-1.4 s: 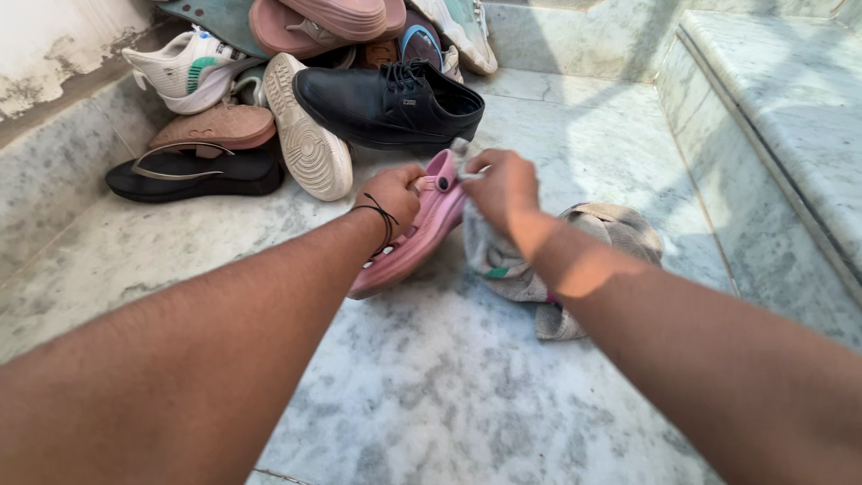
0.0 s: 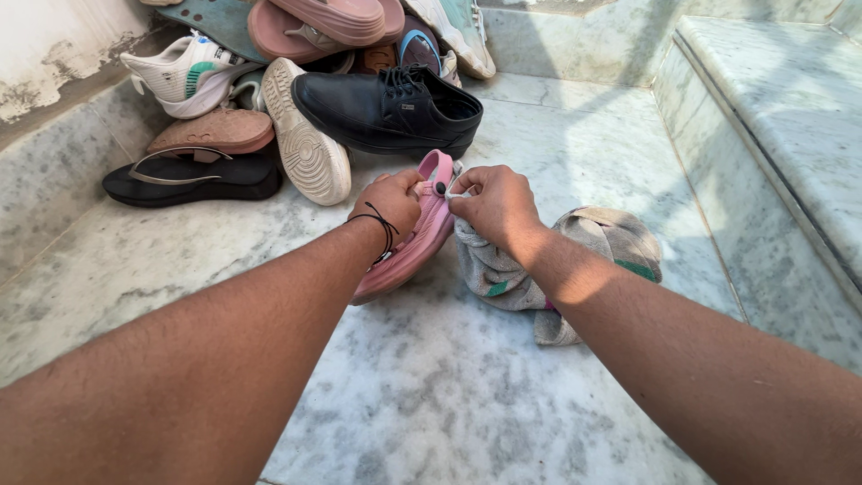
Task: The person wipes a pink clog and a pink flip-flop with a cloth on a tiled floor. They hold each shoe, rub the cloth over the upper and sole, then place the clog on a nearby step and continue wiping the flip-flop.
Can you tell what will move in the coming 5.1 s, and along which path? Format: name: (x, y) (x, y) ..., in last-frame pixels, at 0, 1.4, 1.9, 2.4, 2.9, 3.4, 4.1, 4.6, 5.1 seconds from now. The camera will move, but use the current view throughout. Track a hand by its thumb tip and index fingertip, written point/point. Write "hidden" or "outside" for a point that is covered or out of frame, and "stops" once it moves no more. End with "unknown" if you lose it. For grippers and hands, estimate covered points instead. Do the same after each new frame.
left hand: (418, 188)/(423, 184) (422, 189)/(427, 181) (429, 192)/(426, 182) (431, 191)/(425, 181) (431, 188)/(423, 174) (434, 190)/(428, 178) (438, 216)/(433, 192) (433, 222)/(421, 209) (438, 226)/(426, 207)
right hand: (450, 208)/(458, 196) (472, 181)/(478, 174) (449, 215)/(452, 205) (469, 186)/(471, 177) (468, 183)/(470, 173) (463, 200)/(467, 189) (481, 200)/(473, 191) (457, 216)/(457, 203) (489, 203)/(487, 195)

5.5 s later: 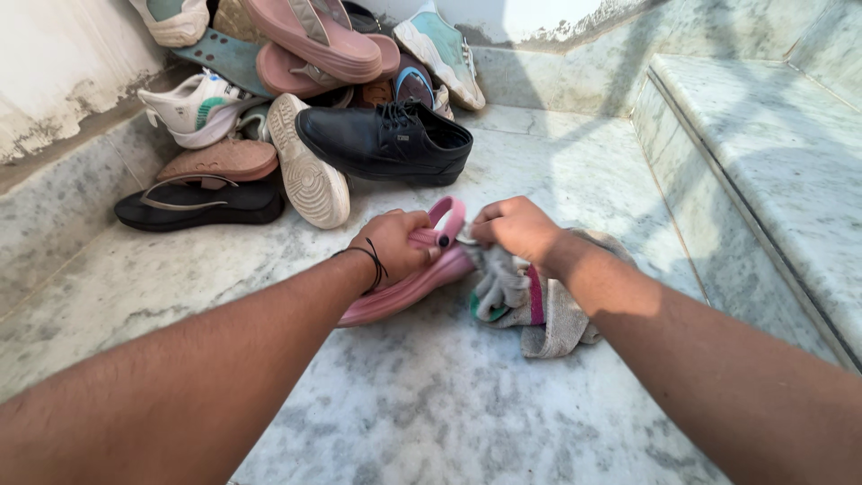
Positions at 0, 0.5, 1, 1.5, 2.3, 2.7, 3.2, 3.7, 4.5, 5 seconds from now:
left hand: (436, 255)/(431, 231) (434, 261)/(425, 257) (422, 253)/(433, 246) (415, 255)/(420, 247) (415, 259)/(413, 261) (408, 262)/(406, 258) (434, 249)/(433, 249) (437, 250)/(459, 223) (441, 250)/(451, 246) (447, 234)/(438, 237)
right hand: (476, 235)/(471, 239) (506, 186)/(508, 182) (438, 228)/(444, 225) (447, 247)/(441, 227) (443, 253)/(441, 240) (452, 258)/(451, 253) (476, 225)/(485, 259) (549, 191)/(534, 216) (483, 254)/(489, 233) (512, 230)/(509, 220)

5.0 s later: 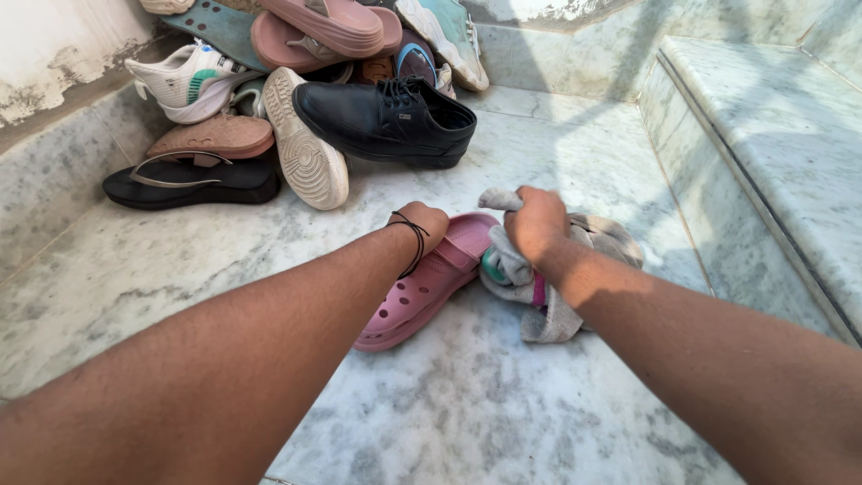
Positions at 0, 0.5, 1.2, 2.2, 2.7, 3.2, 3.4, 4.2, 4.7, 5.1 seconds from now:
left hand: (442, 219)/(433, 222) (432, 212)/(427, 215) (428, 205)/(428, 221) (428, 211)/(436, 221) stops
right hand: (509, 216)/(506, 205) (461, 198)/(475, 204) (454, 242)/(436, 233) (450, 252)/(439, 251) (446, 238)/(436, 231) (447, 264)/(440, 271) (452, 254)/(442, 260) (540, 158)/(527, 151) (481, 237)/(482, 216) (478, 230)/(481, 221)

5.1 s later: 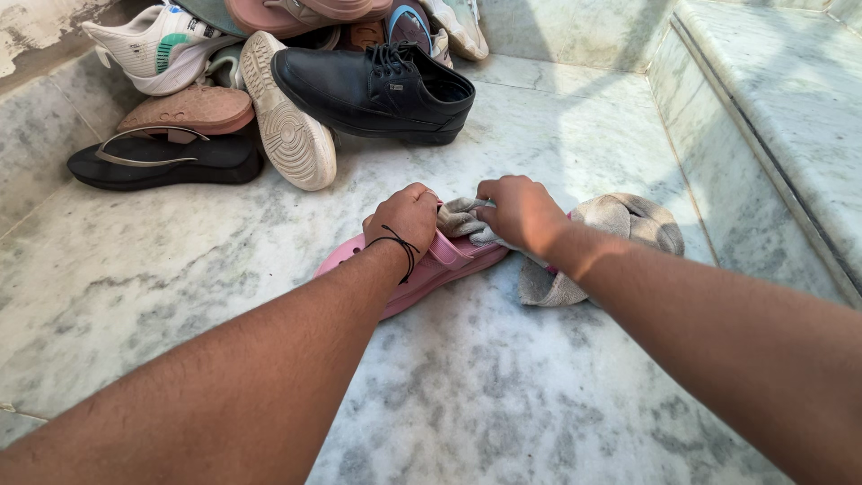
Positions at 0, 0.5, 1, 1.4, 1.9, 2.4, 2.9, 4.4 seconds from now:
left hand: (427, 198)/(436, 206) (428, 195)/(435, 203) (425, 193)/(435, 205) (426, 192)/(434, 204) (424, 193)/(432, 203) (425, 191)/(433, 203) (422, 195)/(430, 205) (434, 221)/(399, 215)
right hand: (477, 213)/(481, 203) (486, 202)/(486, 209) (467, 213)/(484, 206) (481, 207)/(491, 204) (466, 219)/(484, 210) (482, 212)/(489, 211) (499, 194)/(503, 188) (496, 204)/(504, 202)

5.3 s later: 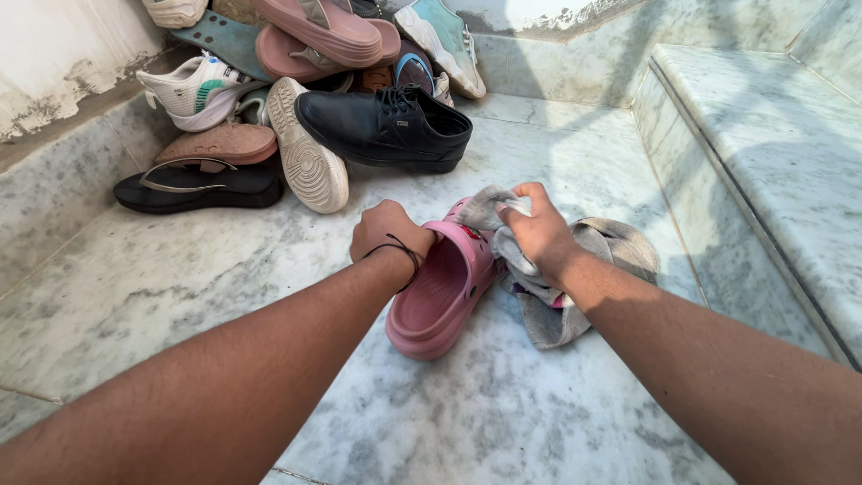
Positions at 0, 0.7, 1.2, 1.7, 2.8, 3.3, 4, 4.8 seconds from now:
left hand: (435, 235)/(406, 235) (445, 208)/(449, 242) (449, 209)/(441, 237) (443, 210)/(442, 241) (487, 226)/(462, 249) (441, 223)/(444, 229) (422, 226)/(419, 230) (421, 227)/(418, 232)
right hand: (499, 208)/(506, 199) (449, 229)/(449, 210) (480, 226)/(492, 211) (460, 234)/(457, 227) (483, 228)/(500, 221) (494, 200)/(501, 195) (473, 202)/(481, 191) (478, 196)/(488, 186)

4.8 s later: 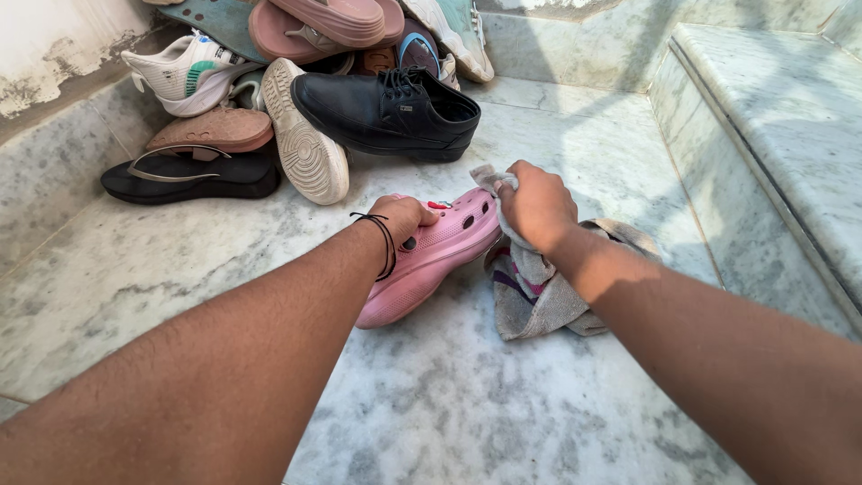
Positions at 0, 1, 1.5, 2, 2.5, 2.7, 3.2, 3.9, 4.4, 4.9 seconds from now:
left hand: (435, 214)/(431, 219) (438, 214)/(433, 220) (438, 216)/(428, 222) (431, 208)/(427, 213) (445, 198)/(439, 200) (443, 191)/(437, 197) (452, 207)/(431, 235) (439, 206)/(441, 234) (447, 214)/(451, 241) (444, 208)/(446, 234)
right hand: (498, 183)/(509, 173) (470, 210)/(475, 198) (501, 188)/(511, 182) (477, 201)/(494, 204) (481, 196)/(497, 183) (472, 205)/(483, 190) (469, 200)/(480, 181) (468, 194)/(464, 188) (463, 245)/(450, 234) (466, 234)/(453, 232)

